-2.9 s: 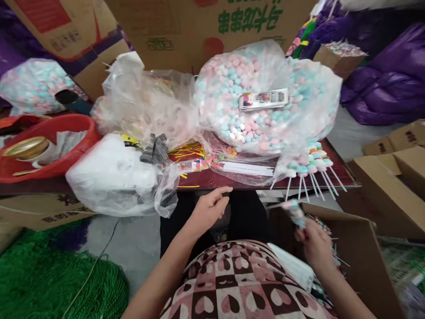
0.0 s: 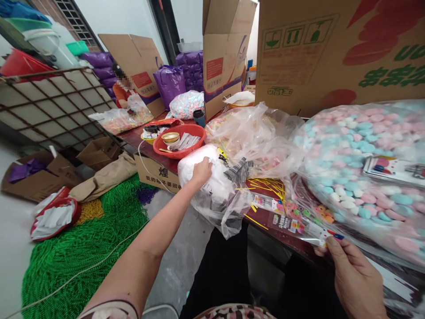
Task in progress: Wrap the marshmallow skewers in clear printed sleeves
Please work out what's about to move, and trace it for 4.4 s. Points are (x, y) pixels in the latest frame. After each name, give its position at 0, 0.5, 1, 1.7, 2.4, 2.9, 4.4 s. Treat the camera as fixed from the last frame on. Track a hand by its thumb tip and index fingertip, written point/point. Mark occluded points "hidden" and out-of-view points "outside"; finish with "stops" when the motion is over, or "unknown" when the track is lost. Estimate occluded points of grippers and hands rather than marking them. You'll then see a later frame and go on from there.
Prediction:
clear printed sleeve: (303, 229) (305, 229) (309, 230) (364, 267) (372, 277) (402, 302) (417, 313)
left hand: (210, 163)/(210, 161) (214, 164)/(212, 164) (213, 163)/(212, 162) (323, 251)/(317, 243) (320, 245)/(304, 259) (325, 261)/(319, 260) (334, 276)/(308, 280)
right hand: (325, 236)/(325, 240) (326, 236)/(324, 239) (327, 234)/(319, 245) (356, 256)/(354, 270) (370, 268)/(356, 274) (364, 270)/(361, 292) (388, 305)/(367, 294)

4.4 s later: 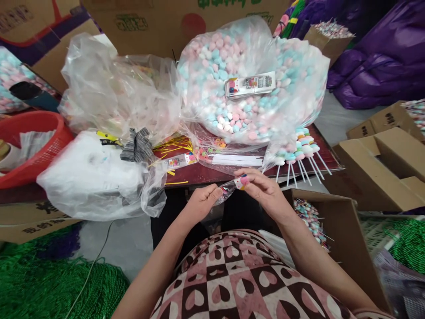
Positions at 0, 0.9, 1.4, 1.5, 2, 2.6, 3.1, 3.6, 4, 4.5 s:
clear printed sleeve: (230, 187) (226, 182) (220, 177) (218, 180) (223, 187) (223, 195) (222, 197) (224, 201) (225, 204) (208, 195)
pastel marshmallow skewer: (311, 144) (311, 144) (326, 136) (326, 141) (267, 174) (266, 186) (262, 187) (259, 195) (252, 200) (239, 196)
left hand: (223, 190)/(216, 203) (217, 184)/(216, 197) (211, 179)/(214, 192) (212, 179)/(215, 192) (210, 189)/(211, 200) (210, 198)/(211, 203) (210, 198)/(211, 205) (210, 200)/(212, 205) (212, 202)/(212, 207) (186, 174)/(204, 177)
right hand: (241, 186)/(236, 187) (321, 157)/(317, 158) (335, 154)/(329, 154) (340, 157)/(334, 156) (297, 180)/(293, 175) (297, 184)/(292, 181) (290, 188)/(288, 184) (287, 195)/(285, 193) (281, 197)/(279, 194) (264, 200)/(260, 197)

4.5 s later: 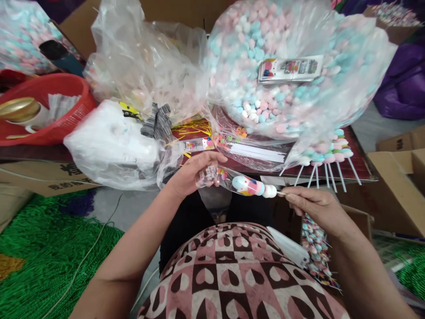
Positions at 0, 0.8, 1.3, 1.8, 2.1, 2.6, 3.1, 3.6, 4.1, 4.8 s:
clear printed sleeve: (228, 179) (213, 151) (205, 145) (203, 141) (186, 141) (188, 149) (199, 140) (207, 148) (211, 152) (208, 149)
pastel marshmallow skewer: (255, 187) (227, 165) (223, 163) (219, 162) (210, 162) (207, 166) (209, 153) (212, 155) (211, 152) (209, 151)
left hand: (210, 153)/(225, 161) (212, 138)/(219, 137) (201, 144)/(219, 140) (203, 148)/(221, 145) (202, 134)/(208, 144) (196, 143)/(208, 143) (217, 156)/(227, 161) (228, 166)/(229, 181) (213, 173)/(223, 162) (225, 163)/(232, 167)
right hand: (285, 195)/(278, 192) (247, 184)/(239, 183) (239, 184)/(231, 180) (234, 180)/(227, 182) (231, 187)/(226, 184) (228, 189)/(223, 191) (229, 187)/(222, 187) (229, 185)/(223, 190) (227, 184)/(225, 192) (220, 186)/(223, 203)

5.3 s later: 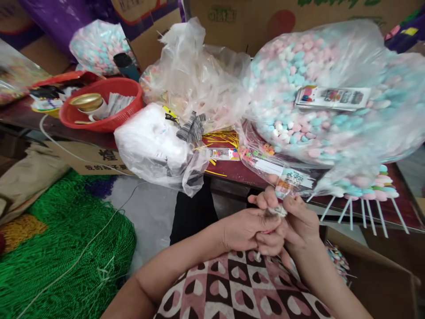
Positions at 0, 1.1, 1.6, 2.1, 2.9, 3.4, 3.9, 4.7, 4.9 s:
clear printed sleeve: (287, 184) (237, 184) (251, 191) (254, 201) (255, 204) (253, 204) (252, 201) stops
pastel marshmallow skewer: (286, 187) (237, 184) (251, 191) (254, 201) (255, 204) (253, 204) (252, 201) stops
stack of clear printed sleeves: (222, 154) (222, 154) (222, 154) (222, 154) (222, 154) (222, 154) (222, 154) (214, 157) (218, 159)
left hand: (286, 218)/(272, 233) (236, 196)/(236, 206) (240, 202)/(240, 211) (244, 211)/(243, 217) (244, 212)/(244, 220) (244, 212)/(243, 220) (242, 211)/(242, 218) stops

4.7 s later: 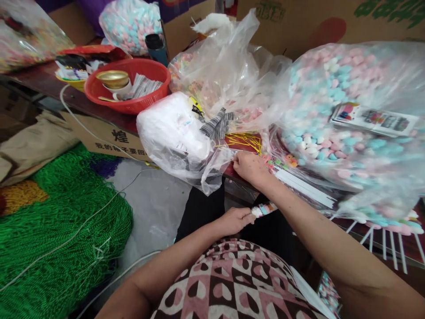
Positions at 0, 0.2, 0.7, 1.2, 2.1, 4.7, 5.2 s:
clear printed sleeve: (264, 210) (264, 208) (265, 209) (265, 208) (263, 208) hidden (269, 168)
pastel marshmallow skewer: (264, 210) (264, 208) (265, 209) (265, 208) (263, 208) hidden (268, 170)
stack of clear printed sleeves: (234, 157) (238, 160) (242, 161) (247, 143) (251, 144) stops
right hand: (237, 160)/(236, 161) (247, 166)/(245, 166) (253, 161)/(250, 163) (252, 148)/(251, 147) (256, 158)/(253, 161) (264, 184)/(258, 184) (266, 186)/(263, 189)

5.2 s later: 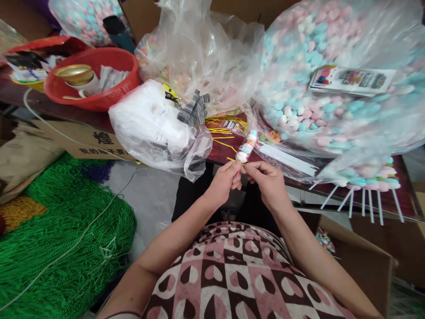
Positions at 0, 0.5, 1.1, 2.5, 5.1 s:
clear printed sleeve: (247, 147) (268, 159) (258, 145) (235, 149) hidden
pastel marshmallow skewer: (246, 149) (266, 162) (257, 147) (234, 153) hidden
gold twist tie: (236, 162) (254, 178) (248, 163) (234, 170) hidden
left hand: (242, 159)/(243, 171) (254, 170)/(247, 191) (247, 159)/(245, 177) (232, 153)/(240, 166) (222, 115)/(222, 121)
right hand: (245, 166)/(245, 169) (254, 180)/(246, 170) (250, 166)/(250, 170) (241, 170)/(238, 177) unknown

